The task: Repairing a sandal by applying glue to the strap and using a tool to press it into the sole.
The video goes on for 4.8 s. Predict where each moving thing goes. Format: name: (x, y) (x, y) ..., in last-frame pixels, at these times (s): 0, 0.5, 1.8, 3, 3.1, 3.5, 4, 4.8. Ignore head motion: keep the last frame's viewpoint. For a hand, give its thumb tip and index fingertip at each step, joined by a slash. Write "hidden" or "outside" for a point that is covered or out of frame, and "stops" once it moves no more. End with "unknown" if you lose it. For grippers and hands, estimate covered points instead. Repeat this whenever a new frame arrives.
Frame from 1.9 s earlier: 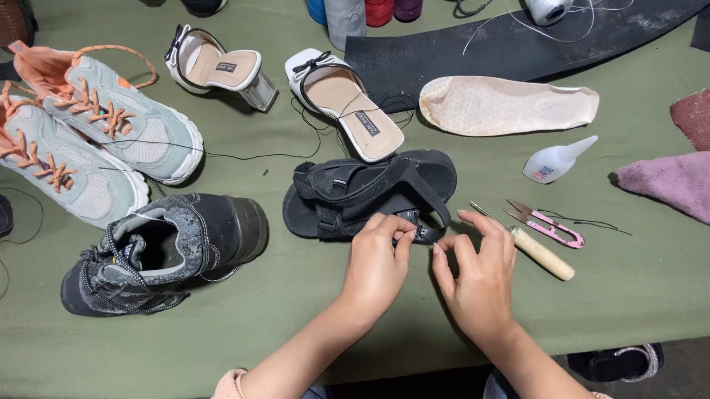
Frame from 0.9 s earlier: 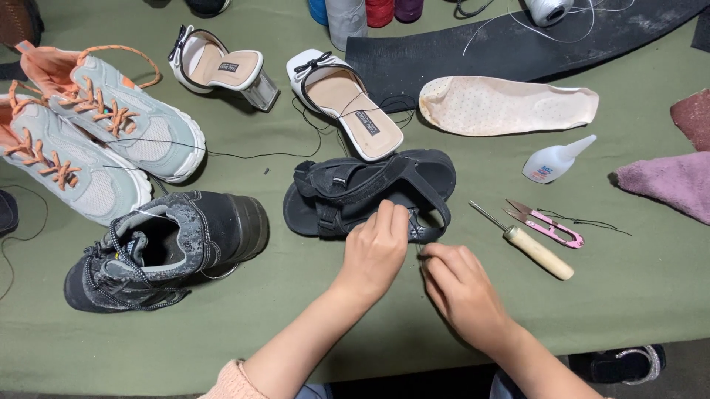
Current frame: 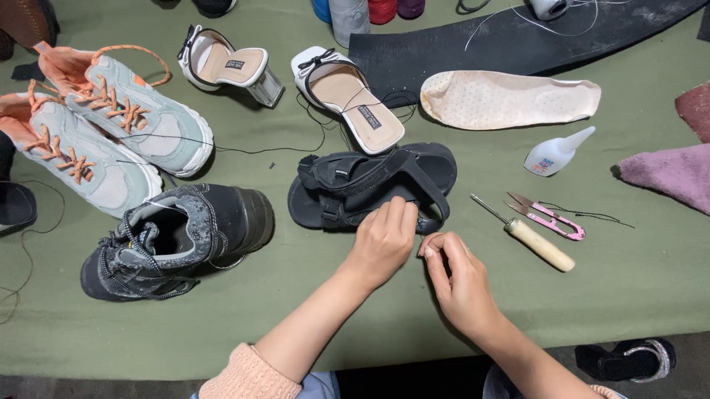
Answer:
left hand: (395, 210)/(403, 229) (395, 207)/(402, 227) (401, 240)/(393, 232) (404, 242)/(391, 245) (400, 242)/(393, 244) (395, 221)/(394, 230) (401, 216)/(405, 236) (405, 202)/(415, 224)

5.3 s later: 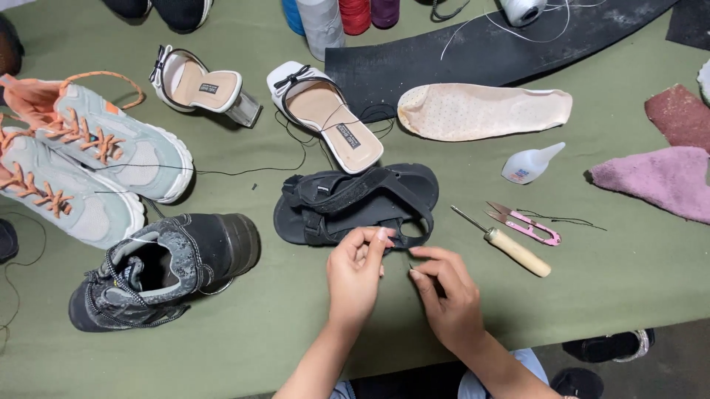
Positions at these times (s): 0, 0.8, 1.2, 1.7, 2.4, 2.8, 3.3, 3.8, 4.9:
pink thread snips: (525, 225) (525, 225) (525, 225) (519, 223) (413, 292) (409, 275) (409, 268) (404, 263) hidden
short piece of black thread: (404, 252) (392, 253) (387, 253) (386, 247) (382, 244) (383, 247) (381, 251) (381, 252) (394, 358)
left hand: (383, 231)/(391, 246) (388, 263)/(392, 273) (385, 261)/(388, 274) (378, 253)/(376, 261) (373, 244)/(376, 247) (373, 249)/(376, 252) (372, 253)/(376, 258) (372, 254)/(376, 259) (391, 356)/(386, 361)
right hand: (417, 271)/(416, 275) (507, 250)/(507, 238) (536, 250)/(538, 235) (530, 234)/(531, 222) (417, 283)/(400, 310) (414, 264)/(387, 279) (417, 252)/(386, 280) (402, 247)/(408, 281) (539, 276)/(541, 252)

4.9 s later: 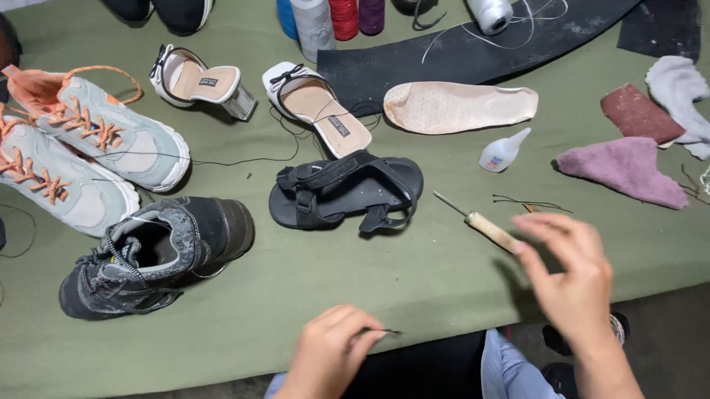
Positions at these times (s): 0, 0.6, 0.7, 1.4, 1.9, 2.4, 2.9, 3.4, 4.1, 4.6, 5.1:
black strap sandal: (346, 193) (346, 193) (346, 193) (346, 193) (342, 208) (331, 241) (334, 233) (337, 230) (357, 241) (338, 257) (333, 241)
left hand: (381, 329)/(377, 333) (456, 287)/(458, 269) (423, 265)/(421, 245) (365, 268)/(351, 237) (376, 279)/(357, 243) (347, 259)/(348, 240) (348, 219)/(341, 220) (342, 231)/(346, 219) (332, 226)/(349, 247) (378, 321)/(312, 298) (353, 304)/(282, 263)
right hand: (514, 250)/(515, 227) (623, 257)/(617, 256) (672, 232)/(670, 229) (395, 195)/(399, 149) (388, 163)/(404, 176) (396, 210)/(395, 200) (384, 258)/(385, 262) (380, 254)/(384, 254) (391, 303)/(398, 294) (380, 327)/(381, 306) (382, 263)/(374, 236)

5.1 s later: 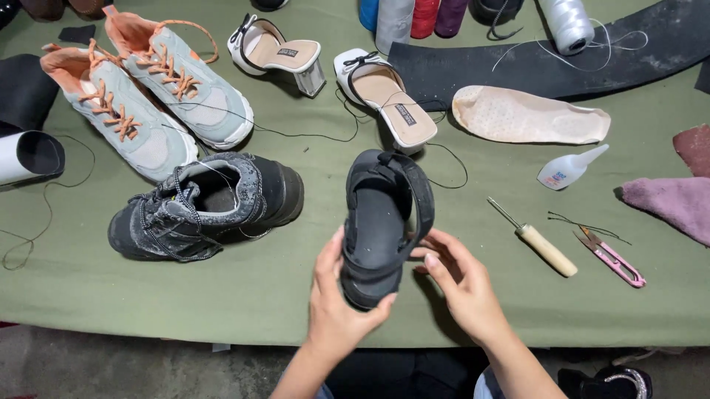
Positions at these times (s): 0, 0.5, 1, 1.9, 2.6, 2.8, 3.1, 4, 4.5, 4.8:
black strap sandal: (379, 227) (371, 214) (363, 224) (421, 203) (428, 204) (428, 207) (427, 207) (430, 214) (525, 221) (581, 269)
left hand: (392, 293)/(331, 236) (390, 271)/(365, 244) (347, 243)/(334, 261) (393, 273)/(387, 262) (396, 268)/(393, 268) (399, 266)/(395, 269) (397, 267)/(389, 276) (411, 258)/(403, 280) (474, 330)/(475, 332) (498, 372)/(506, 371)
right hand: (429, 256)/(422, 230) (384, 247)/(377, 244) (389, 254)/(360, 238) (414, 286)/(412, 223) (415, 290)/(418, 233) (416, 287)/(423, 226) (415, 292)/(423, 232) (444, 278)/(418, 268) (482, 284)/(427, 238) (493, 257)/(435, 231)

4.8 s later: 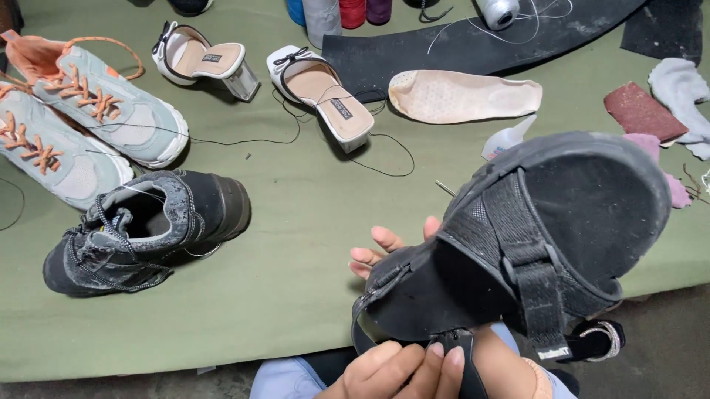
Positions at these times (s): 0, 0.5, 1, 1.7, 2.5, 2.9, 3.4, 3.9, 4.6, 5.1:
black strap sandal: (513, 244) (491, 230) (376, 204) (378, 207) (375, 199) (366, 199) (363, 207) (353, 217) (362, 211) (367, 211)
left hand: (450, 356)/(454, 355) (426, 336)/(436, 331) (364, 242)/(368, 255) (377, 257)/(367, 273) (372, 247)/(367, 263) (370, 242)/(371, 252) (370, 251)/(370, 254) (372, 262)/(370, 276) (386, 266)/(368, 243) (386, 267)/(376, 236)
right hand: (437, 243)/(384, 225) (429, 220)/(375, 221) (388, 242)/(378, 221) (389, 256)/(377, 228) (390, 241)/(384, 199) (389, 227)/(383, 190) (381, 257)/(380, 206) (378, 273)/(370, 218) (400, 242)/(402, 203) (475, 220)/(450, 232)

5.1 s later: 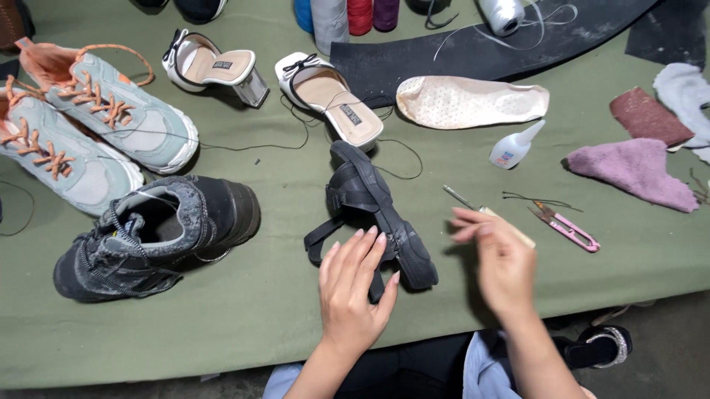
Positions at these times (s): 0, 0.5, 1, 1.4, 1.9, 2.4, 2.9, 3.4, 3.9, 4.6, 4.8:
small translucent glue bottle: (511, 150) (511, 150) (501, 197) (492, 210) (479, 228) (465, 248) (470, 244) (459, 242) (456, 238) stops
small glue bottle cap: (538, 125) (538, 125) (544, 181) (469, 192) (377, 205) (286, 218) (276, 231) (310, 219) (329, 238) hidden hidden
left hand: (394, 271)/(384, 240) (390, 279)/(369, 237) (416, 281)/(410, 260) (487, 263)/(492, 243) (485, 243)/(469, 240) (290, 229)/(288, 230) (284, 238)/(283, 231) (315, 241)/(319, 233) (337, 257)/(358, 239) (342, 259)/(345, 242) (339, 259)/(342, 242)
right hand: (483, 224)/(457, 236) (507, 175)/(550, 128) (488, 213)/(502, 197) (474, 275)/(475, 247) (478, 274)/(478, 266) (464, 258)/(466, 246) (471, 255)/(483, 235) (463, 249)/(460, 231) (452, 250)/(453, 230) (444, 245)/(444, 229) (446, 245)/(446, 229)

